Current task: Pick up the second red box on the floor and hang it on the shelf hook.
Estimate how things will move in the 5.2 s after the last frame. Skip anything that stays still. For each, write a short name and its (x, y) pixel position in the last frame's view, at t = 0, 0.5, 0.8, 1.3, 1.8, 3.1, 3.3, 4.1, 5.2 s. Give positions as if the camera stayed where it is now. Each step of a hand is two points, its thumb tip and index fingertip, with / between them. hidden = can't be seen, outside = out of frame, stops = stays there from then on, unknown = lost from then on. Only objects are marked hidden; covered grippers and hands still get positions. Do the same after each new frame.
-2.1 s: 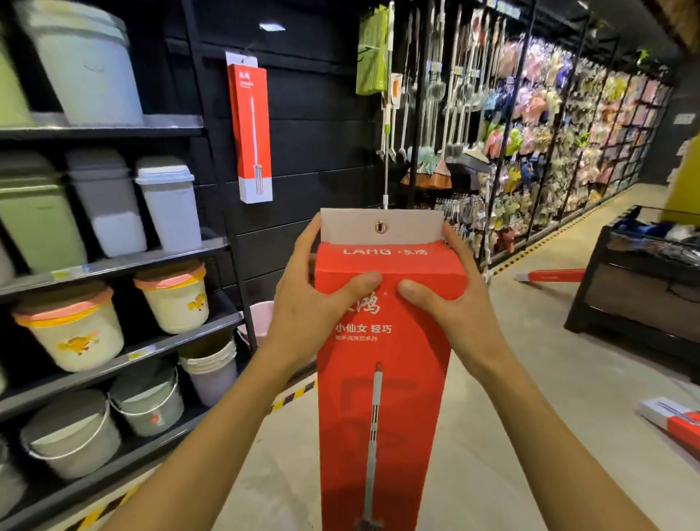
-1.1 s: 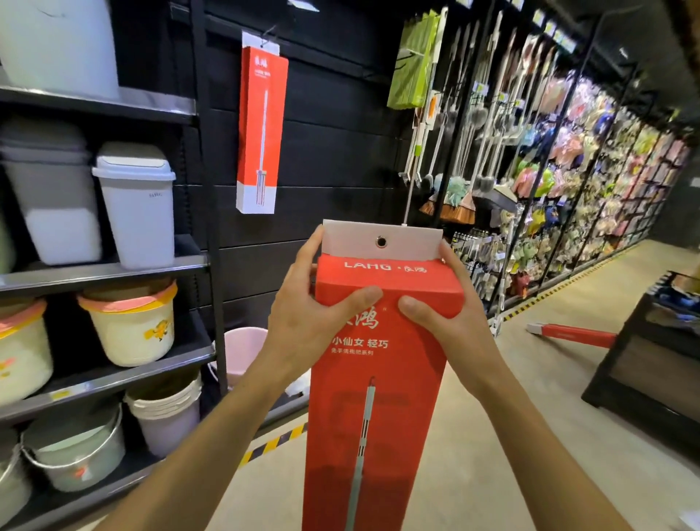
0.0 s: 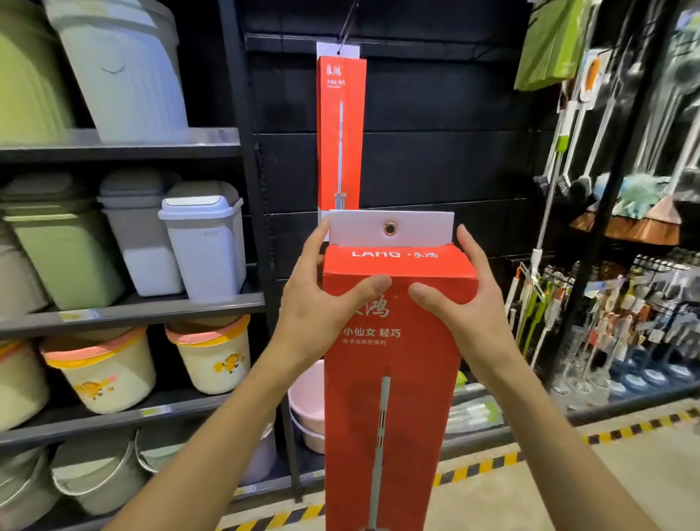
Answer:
long red mop box: (386, 394) (406, 318) (386, 281) (373, 230) (380, 191) (367, 122) (363, 116) (359, 109) (359, 94)
left hand: (385, 277)/(334, 211) (399, 226)/(359, 188) (377, 209)/(343, 179) (362, 172)/(340, 153) (377, 135)/(355, 117) (365, 37)/(356, 24) (361, 29)/(352, 14) (356, 27)/(349, 16) (354, 17)/(347, 8)
right hand: (406, 284)/(459, 223) (424, 237)/(456, 199) (399, 212)/(431, 180) (381, 169)/(407, 143) (390, 134)/(399, 117) (384, 45)/(382, 35) (380, 36)/(380, 26) (372, 33)/(373, 23) (375, 29)/(371, 17)

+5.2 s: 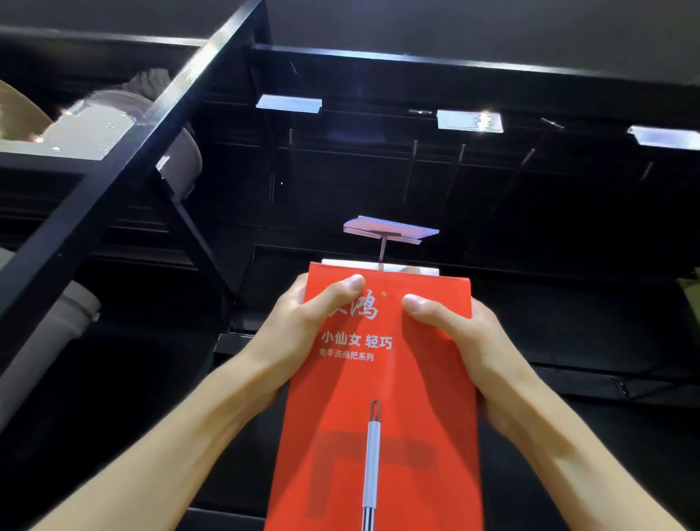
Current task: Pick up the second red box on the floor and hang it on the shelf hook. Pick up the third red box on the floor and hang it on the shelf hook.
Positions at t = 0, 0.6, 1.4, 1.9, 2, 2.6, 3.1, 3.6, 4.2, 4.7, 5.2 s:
long red mop box: (375, 465) (365, 492) outside outside outside outside outside outside outside outside hidden
left hand: (358, 282)/(353, 279) (357, 325)/(355, 325) (324, 497)/(298, 412) (327, 494)/(301, 417) (327, 488)/(303, 416) (327, 492)/(302, 427) outside unknown
right hand: (410, 305)/(403, 292) (393, 345)/(394, 334) outside/(418, 457) (370, 520)/(415, 453) (372, 515)/(412, 451) (371, 514)/(410, 461) outside unknown

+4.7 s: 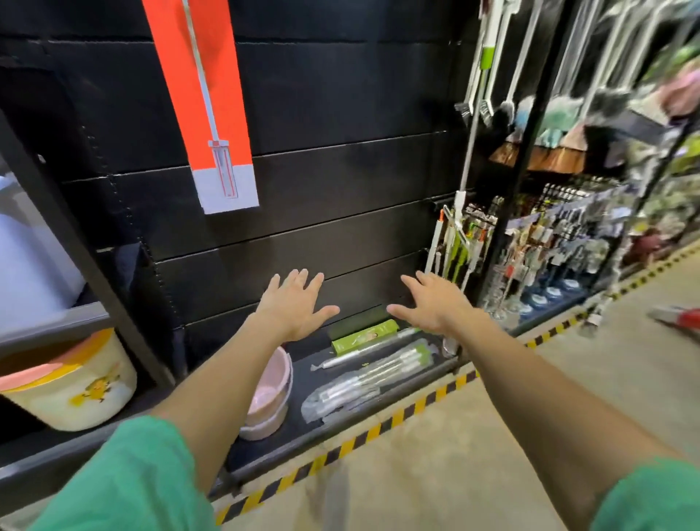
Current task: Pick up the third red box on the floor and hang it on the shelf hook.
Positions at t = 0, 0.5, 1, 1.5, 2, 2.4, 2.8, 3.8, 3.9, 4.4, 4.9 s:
left hand: (335, 304)/(319, 270) (530, 419)/(509, 353) outside outside outside outside outside outside outside outside outside
right hand: (387, 304)/(404, 271) (617, 463)/(656, 424) outside outside outside outside outside outside outside outside outside

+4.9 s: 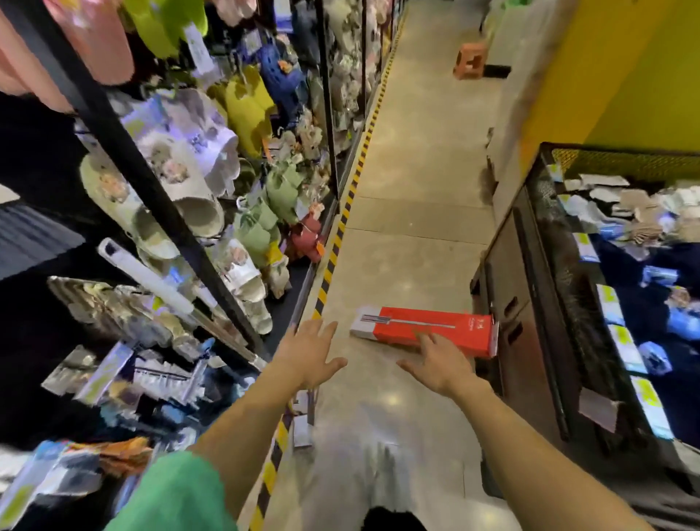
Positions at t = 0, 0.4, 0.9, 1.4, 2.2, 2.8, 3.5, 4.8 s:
long red mop box: (427, 330) (427, 330) (427, 330) (427, 330) (427, 330) (427, 330) (427, 330) (441, 326)
left hand: (348, 357)/(335, 319) (365, 286)/(353, 259) (386, 239)/(384, 220) (406, 219)/(408, 206) (486, 223)/(503, 218) (490, 249)/(508, 256) (487, 309)/(489, 310) (485, 311)/(500, 314)
right hand: (399, 358)/(416, 335) (407, 299)/(422, 283) (414, 257)/(434, 255) (428, 235)/(448, 240) (494, 242)/(507, 262) (494, 264)/(501, 296) (485, 328)/(486, 350) (479, 322)/(484, 343)

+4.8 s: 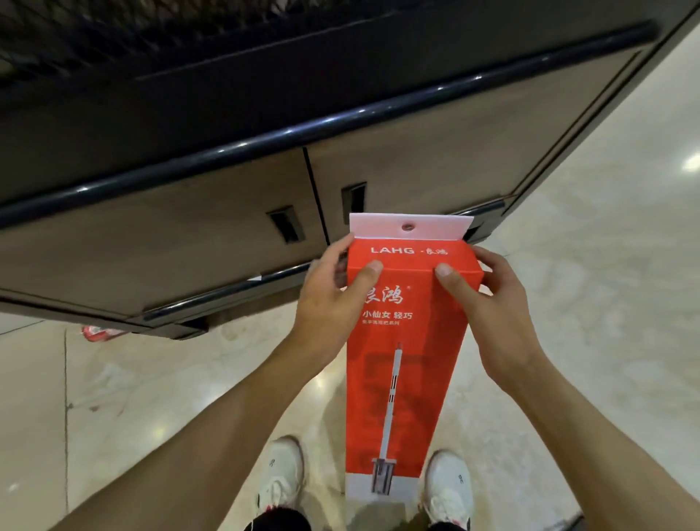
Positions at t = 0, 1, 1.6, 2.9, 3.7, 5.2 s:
long red mop box: (397, 361) (420, 297) (491, 245) hidden hidden hidden
left hand: (377, 260)/(354, 232) (446, 247)/(370, 106) (697, 11)/outside unknown
right hand: (443, 262)/(465, 243) (456, 265)/(543, 144) (661, 117)/outside unknown

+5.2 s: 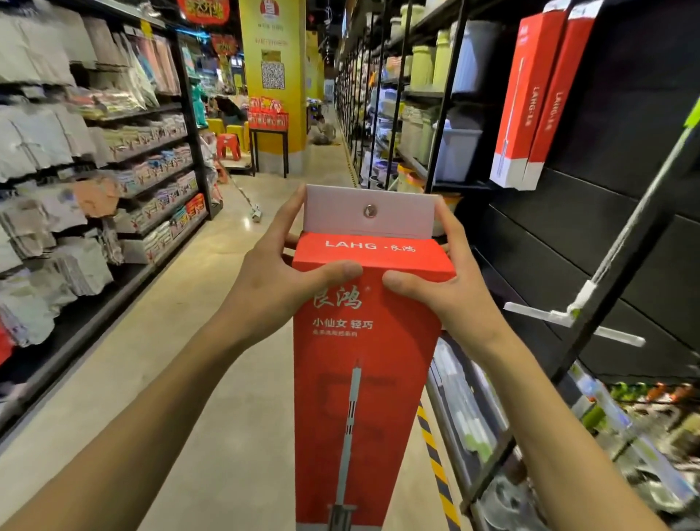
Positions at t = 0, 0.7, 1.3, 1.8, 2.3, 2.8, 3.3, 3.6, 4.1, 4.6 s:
long red mop box: (359, 367) (331, 228) (361, 180) (363, 163) (361, 149) (382, 142) (418, 134) (431, 128) (444, 105) (466, 82)
left hand: (355, 264)/(305, 173) (332, 170)/(310, 127) (361, 144)/(342, 115) (365, 133)/(350, 113) (365, 123)/(358, 104) (387, 116)/(386, 100) (424, 108)/(431, 92) (438, 100)/(450, 84) (449, 74)/(464, 53) (461, 44)/(483, 17)
right hand: (386, 280)/(430, 197) (350, 185)/(382, 143) (371, 153)/(390, 125) (373, 142)/(390, 121) (373, 132)/(392, 113) (395, 123)/(413, 106) (432, 116)/(454, 99) (443, 106)/(466, 88) (457, 75)/(470, 57) (471, 41)/(486, 24)

